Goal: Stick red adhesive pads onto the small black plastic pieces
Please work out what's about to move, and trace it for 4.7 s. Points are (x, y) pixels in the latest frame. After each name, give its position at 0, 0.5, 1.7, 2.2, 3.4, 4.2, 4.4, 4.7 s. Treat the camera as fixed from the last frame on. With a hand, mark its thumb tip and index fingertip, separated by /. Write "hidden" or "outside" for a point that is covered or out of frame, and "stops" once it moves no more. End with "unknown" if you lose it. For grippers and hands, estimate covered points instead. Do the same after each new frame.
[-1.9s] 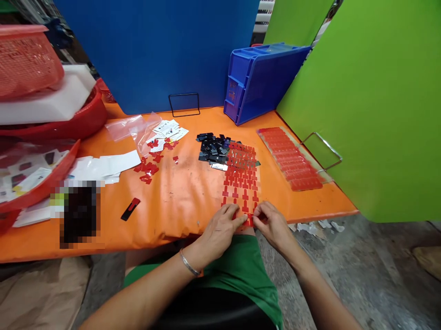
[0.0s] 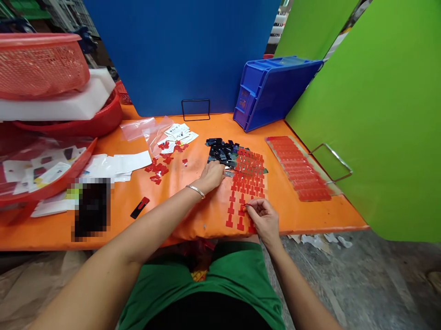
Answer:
small black plastic piece: hidden hidden (228, 214) (228, 214) (229, 214) (230, 214) (214, 204) (146, 194)
red adhesive pad: (245, 205) (246, 206) (229, 216) (229, 216) (230, 212) (232, 213) (216, 201) (148, 191)
left hand: (224, 175)/(224, 175) (226, 175)/(225, 173) (233, 225)/(237, 214) (231, 225)/(238, 214) (236, 215)/(238, 215) (236, 217)/(238, 219) (210, 206)/(216, 203) (141, 192)/(146, 188)
right hand: (248, 204)/(251, 205) (248, 205)/(252, 205) (231, 215)/(236, 214) (231, 215)/(236, 214) (234, 210)/(234, 211) (232, 207)/(233, 213) (242, 205)/(239, 208) (260, 203)/(259, 204)

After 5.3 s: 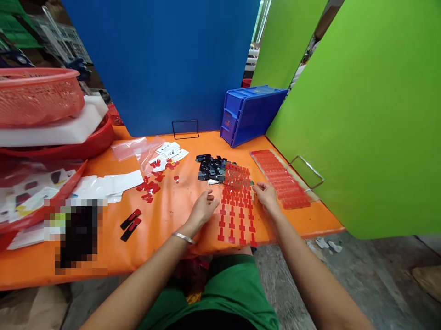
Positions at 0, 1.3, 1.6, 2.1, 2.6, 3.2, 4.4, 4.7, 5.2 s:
clear sheet of red adhesive pads: (236, 199) (257, 210) (253, 208) (253, 208) (255, 208) (257, 204) stops
small black plastic piece: hidden (241, 181) (233, 192) (213, 224) (217, 225) (219, 219) (235, 205) (227, 218) (228, 218)
red adhesive pad: hidden hidden hidden hidden hidden (248, 205) (245, 209) (231, 218) (231, 217)
left hand: (220, 200)/(214, 191) (223, 231)/(230, 227) (221, 220)/(220, 212) (219, 221)/(216, 221) (221, 223)/(221, 221) (223, 218)/(223, 218) (236, 212)/(235, 204) (228, 227)/(231, 218) (228, 226)/(231, 217)
right hand: (253, 185)/(256, 184) (235, 183)/(237, 174) (236, 187)/(236, 184) (256, 213)/(255, 216) (267, 220)/(266, 222) (250, 203)/(249, 204) (246, 207)/(251, 207) (230, 218)/(235, 218) (230, 218)/(234, 217)

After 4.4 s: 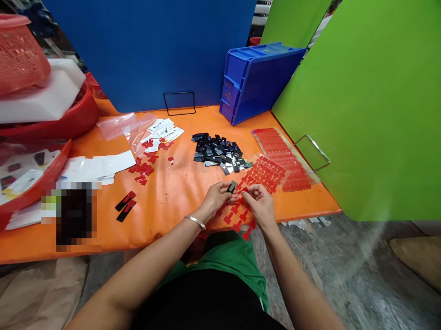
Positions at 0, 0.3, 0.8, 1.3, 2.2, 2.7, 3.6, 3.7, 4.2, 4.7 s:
small black plastic piece: (232, 188) (222, 201) (223, 201) (223, 201) (223, 202) (222, 202) (116, 211) (84, 207) (93, 209) (117, 206)
small round red basket: hidden hidden hidden (151, 194) (151, 194) (151, 194) (153, 195) (155, 194) (156, 195) (197, 178)
batch of black plastic pieces: hidden hidden hidden (156, 194) (156, 194) (156, 194) (157, 193) (155, 195) (156, 195) (194, 179)
red adhesive pad: (241, 192) (227, 201) (226, 200) (226, 201) (225, 200) (224, 200) (133, 204) (102, 199) (107, 200) hidden
left hand: (233, 195)/(232, 187) (224, 210)/(227, 200) (223, 209)/(227, 199) (223, 208)/(227, 200) (227, 204)/(227, 199) (228, 203)/(228, 199) (130, 210)/(134, 205) (100, 205)/(105, 200) (106, 202)/(105, 196) (134, 206)/(122, 194)
right hand: (242, 191)/(248, 190) (226, 202)/(230, 201) (226, 201)/(230, 200) (225, 201)/(230, 200) (229, 197)/(229, 198) (228, 197)/(229, 199) (177, 188)/(179, 188) (168, 194)/(174, 188) (171, 205)/(175, 200) (210, 189)/(212, 175)

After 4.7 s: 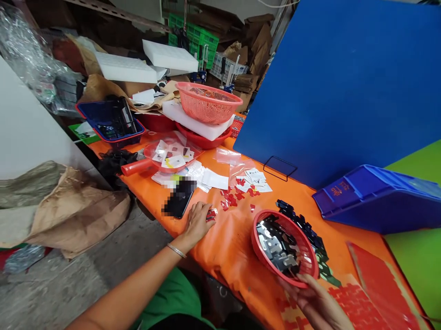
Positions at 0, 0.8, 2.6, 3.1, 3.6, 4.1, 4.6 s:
small black plastic piece: (206, 212) (206, 212) (206, 212) (206, 212) (209, 214) (212, 215) (212, 219)
small round red basket: (284, 248) (286, 246) (290, 222) (301, 227) (326, 221) (296, 188) (229, 168)
left hand: (213, 221)/(212, 206) (230, 218)/(229, 212) (265, 201)/(277, 205) (285, 219)/(283, 211) (223, 223)/(224, 208) (212, 225)/(211, 217) (211, 225)/(210, 218)
right hand: (297, 274)/(299, 259) (295, 267)/(288, 261) (329, 234)/(314, 242) unknown

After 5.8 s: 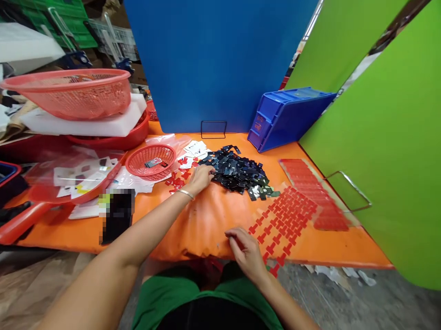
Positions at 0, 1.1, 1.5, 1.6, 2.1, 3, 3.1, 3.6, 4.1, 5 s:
small black plastic piece: hidden (222, 226) (228, 240) (226, 238) (227, 248) (238, 239) (244, 238) (269, 220) (269, 216) (252, 232)
red adhesive pad: hidden hidden hidden hidden hidden hidden hidden (281, 224) (283, 227) (257, 235)
left hand: (212, 176)/(215, 173) (221, 227)/(215, 224) (224, 237)/(220, 229) (223, 236)/(220, 228) (232, 255)/(229, 253) (247, 239)/(240, 240) (252, 237)/(245, 238) (270, 221)/(272, 220) (270, 217)/(272, 216) (253, 242)/(257, 234)
right hand: (232, 237)/(225, 237) (229, 225)/(228, 225) (238, 238)/(233, 232) (236, 236)/(232, 230) (233, 243)/(230, 237) (288, 222)/(285, 224) (287, 223)/(284, 225) (286, 223)/(281, 223) (289, 225)/(290, 226) (256, 235)/(260, 235)

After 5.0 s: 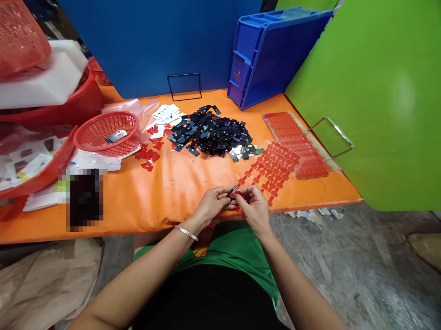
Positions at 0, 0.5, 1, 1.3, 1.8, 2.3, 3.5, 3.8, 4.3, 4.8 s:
small black plastic piece: hidden hidden hidden hidden hidden hidden hidden hidden (201, 129) (223, 151)
left hand: (233, 200)/(237, 192) (235, 200)/(237, 193) (237, 198)/(237, 192) (236, 194)/(237, 190) (236, 195)/(237, 191) (237, 194)/(236, 192) (125, 122)/(125, 118) (198, 139)/(199, 139) (200, 130)/(202, 131) (225, 154)/(222, 154)
right hand: (236, 193)/(240, 193) (235, 192)/(239, 193) (234, 193)/(238, 193) (238, 193)/(238, 192) (239, 188)/(239, 190) (235, 187)/(242, 187) (275, 184)/(274, 187) stops

